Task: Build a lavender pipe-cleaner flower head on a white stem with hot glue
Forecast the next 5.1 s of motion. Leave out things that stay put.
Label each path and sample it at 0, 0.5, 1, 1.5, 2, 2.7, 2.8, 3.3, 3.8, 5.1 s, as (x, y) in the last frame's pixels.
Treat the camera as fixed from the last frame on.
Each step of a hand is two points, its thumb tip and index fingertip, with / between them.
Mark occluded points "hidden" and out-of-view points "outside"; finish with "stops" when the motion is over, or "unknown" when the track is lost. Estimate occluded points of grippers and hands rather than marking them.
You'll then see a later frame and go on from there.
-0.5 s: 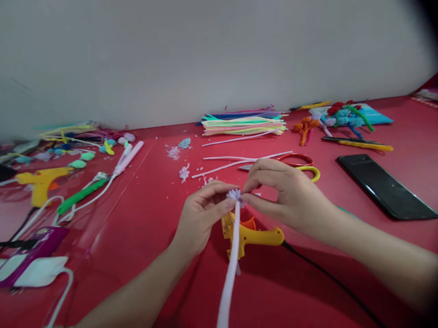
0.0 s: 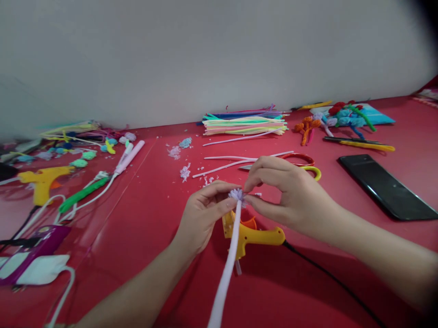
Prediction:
lavender pipe-cleaner flower with white stem: (233, 248) (229, 248) (231, 248) (232, 248) (227, 249) (250, 245) (250, 245) (243, 245) (242, 244) (244, 241)
left hand: (239, 200)/(237, 190) (240, 200)/(238, 190) (240, 201)/(238, 192) (239, 200)/(236, 189) (241, 201)/(239, 191) (232, 199)/(227, 183) (233, 200)/(228, 184) (232, 199)/(228, 184) (230, 198)/(225, 184) (225, 192)/(219, 180)
right hand: (248, 196)/(248, 197) (245, 196)/(248, 199) (246, 194)/(249, 200) (249, 192)/(250, 196) (247, 195)/(250, 200) (252, 203)/(238, 200) (252, 203)/(238, 200) (249, 202)/(240, 203) (246, 206)/(237, 206) (250, 198)/(228, 191)

